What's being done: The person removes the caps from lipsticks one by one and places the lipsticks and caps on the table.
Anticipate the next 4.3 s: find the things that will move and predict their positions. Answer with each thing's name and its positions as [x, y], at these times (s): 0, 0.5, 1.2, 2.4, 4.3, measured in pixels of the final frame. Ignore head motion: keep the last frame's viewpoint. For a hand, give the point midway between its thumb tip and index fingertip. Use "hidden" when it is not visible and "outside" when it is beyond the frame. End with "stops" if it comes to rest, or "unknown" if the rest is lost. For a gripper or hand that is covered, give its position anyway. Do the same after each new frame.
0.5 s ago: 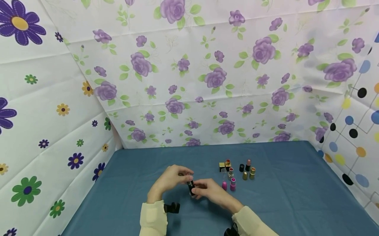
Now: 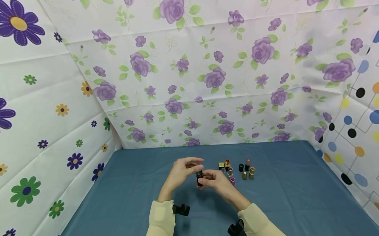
black lipstick tube: [200, 182] [207, 175] [210, 174] hidden [258, 178]
black lipstick cap: [200, 174] [207, 168] [209, 167] [199, 153] hidden
left hand: [201, 162] [208, 157] [211, 155] [201, 146] [248, 176]
right hand: [195, 175] [201, 170] [205, 169] unknown

